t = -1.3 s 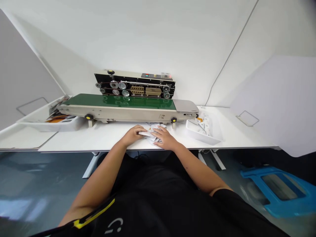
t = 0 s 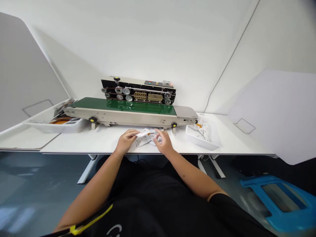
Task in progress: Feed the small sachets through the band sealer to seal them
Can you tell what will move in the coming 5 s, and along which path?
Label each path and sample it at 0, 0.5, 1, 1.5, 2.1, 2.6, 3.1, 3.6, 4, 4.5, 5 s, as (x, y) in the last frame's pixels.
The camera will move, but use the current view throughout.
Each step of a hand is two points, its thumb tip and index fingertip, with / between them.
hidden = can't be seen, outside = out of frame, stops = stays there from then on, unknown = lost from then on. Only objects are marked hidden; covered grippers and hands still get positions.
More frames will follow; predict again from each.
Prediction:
white printed sachet: (143, 134) (150, 143) (149, 145) (149, 142) (172, 101) (159, 100) (174, 102) (168, 102) (106, 91) stops
left hand: (137, 135)/(139, 133) (144, 143)/(145, 131) (145, 146)/(148, 140) (144, 143)/(142, 138) (142, 140)/(142, 134) (142, 140)/(143, 136) (142, 140)/(143, 138) (142, 141)/(143, 139) (141, 140)/(142, 140) (144, 151)/(150, 136) (143, 144)/(150, 135)
right hand: (154, 139)/(154, 128) (153, 142)/(149, 139) (150, 144)/(150, 139) (151, 141)/(151, 138) (173, 103)/(173, 101) (160, 99)/(160, 101) (175, 104)/(174, 103) (170, 102)/(171, 103) (167, 109)/(167, 106) (160, 150)/(157, 137) (161, 146)/(156, 136)

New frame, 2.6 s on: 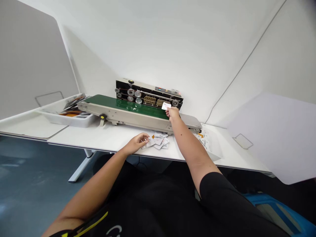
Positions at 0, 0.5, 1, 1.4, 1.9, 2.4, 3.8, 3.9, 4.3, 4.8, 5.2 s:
white printed sachet: (166, 106) (181, 110) (175, 109) (122, 92) (122, 92) (122, 92) (122, 92) (122, 92) (122, 92) hidden hidden
white printed sachet: hidden hidden hidden hidden hidden hidden hidden (150, 136) (144, 135) (148, 135) (157, 134)
left hand: (148, 141)/(149, 138) (149, 142)/(149, 140) (148, 143)/(149, 141) (147, 142)/(148, 142) (149, 153)/(156, 139) (147, 146)/(155, 138) (149, 144)/(153, 134) (148, 143)/(152, 134) (146, 137)/(143, 131) (145, 135)/(143, 135) (149, 136)/(147, 138)
right hand: (168, 105)/(169, 107) (182, 111)/(181, 110) (177, 109)/(178, 110) (175, 116)/(175, 112) (163, 154)/(161, 140) (165, 150)/(161, 140) (164, 152)/(161, 141) unknown

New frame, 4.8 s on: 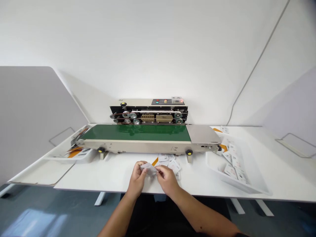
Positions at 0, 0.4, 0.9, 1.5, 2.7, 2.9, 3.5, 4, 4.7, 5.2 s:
white printed sachet: (149, 169) (159, 169) (189, 119) (176, 121) (151, 118) (151, 118) (151, 118) (151, 118) (151, 118) hidden
white printed sachet: hidden hidden hidden hidden hidden hidden (163, 167) (156, 166) (165, 184) (166, 181)
left hand: (147, 168)/(145, 167) (152, 168)/(151, 168) (157, 170)/(158, 169) (158, 172)/(159, 170) (162, 177)/(164, 163) (161, 175)/(164, 166) (157, 171)/(161, 167) (154, 167)/(154, 166) (161, 181)/(163, 173) (160, 177)/(157, 173)
right hand: (158, 173)/(153, 171) (167, 170)/(166, 172) (191, 124)/(192, 123) (183, 123)/(184, 120) (169, 177)/(163, 168) (169, 177)/(164, 167) (167, 178)/(165, 164) (168, 178)/(165, 165) (167, 177)/(164, 180) (172, 179)/(166, 176)

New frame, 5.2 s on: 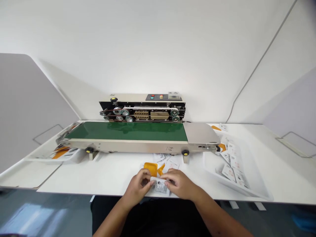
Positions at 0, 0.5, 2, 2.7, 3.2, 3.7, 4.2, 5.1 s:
white printed sachet: (159, 186) (184, 130) (167, 120) (167, 120) (167, 120) (167, 120) (167, 120) hidden
orange sachet: (151, 169) (151, 169) (151, 169) (152, 166) (159, 180) (161, 182) (159, 182) (157, 183)
left hand: (153, 181)/(150, 176) (150, 178)/(151, 172) (151, 179)/(153, 177) (153, 180)/(158, 170) (152, 182)/(157, 172) (155, 181)/(156, 176) (153, 180)/(156, 176) (153, 179)/(153, 178)
right hand: (165, 183)/(159, 179) (188, 133)/(187, 131) (180, 134)/(178, 132) (165, 172)/(160, 159) (162, 174)/(156, 169) (163, 175)/(160, 173) (161, 177)/(160, 175) (159, 178)/(157, 176)

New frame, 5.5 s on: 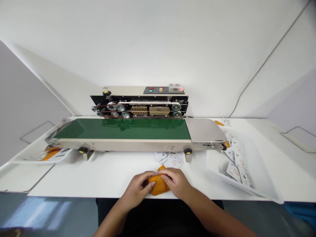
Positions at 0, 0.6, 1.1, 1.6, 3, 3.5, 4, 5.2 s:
orange sachet: (159, 184) (157, 182) (155, 175) (189, 124) (154, 116) stops
white printed sachet: hidden hidden (150, 187) (151, 184) (150, 184) (158, 188) (157, 182) (152, 183)
left hand: (154, 181)/(157, 176) (152, 177)/(154, 174) (149, 178)/(146, 179) (151, 184)/(153, 181) (153, 185)/(155, 186) (161, 193)/(166, 172) (159, 185)/(162, 171) (148, 173)/(150, 171)
right hand: (162, 176)/(157, 174) (164, 175)/(163, 177) (163, 176)/(161, 174) (194, 125)/(195, 122) (165, 189)/(158, 175) (166, 188)/(157, 186) (167, 186)/(159, 175) (160, 175)/(158, 170)

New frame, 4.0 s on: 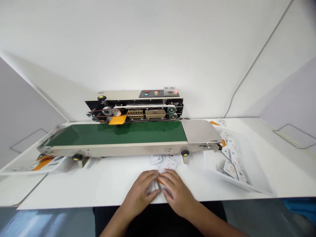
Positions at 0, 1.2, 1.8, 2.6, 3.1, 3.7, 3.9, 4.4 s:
white printed sachet: (155, 187) (149, 188) (147, 184) (187, 125) (178, 120) (155, 119) stops
left hand: (157, 190)/(160, 175) (146, 177)/(147, 176) (141, 175)/(140, 174) (146, 182)/(146, 176) (147, 183)/(149, 181) (148, 182)/(150, 184) (149, 181)/(150, 183) (160, 198)/(165, 175)
right hand: (166, 190)/(157, 179) (158, 179)/(156, 174) (159, 179)/(159, 177) (193, 127)/(193, 126) (182, 122)/(184, 121) (178, 159)/(173, 151) (164, 210)/(154, 185) (160, 209)/(152, 199)

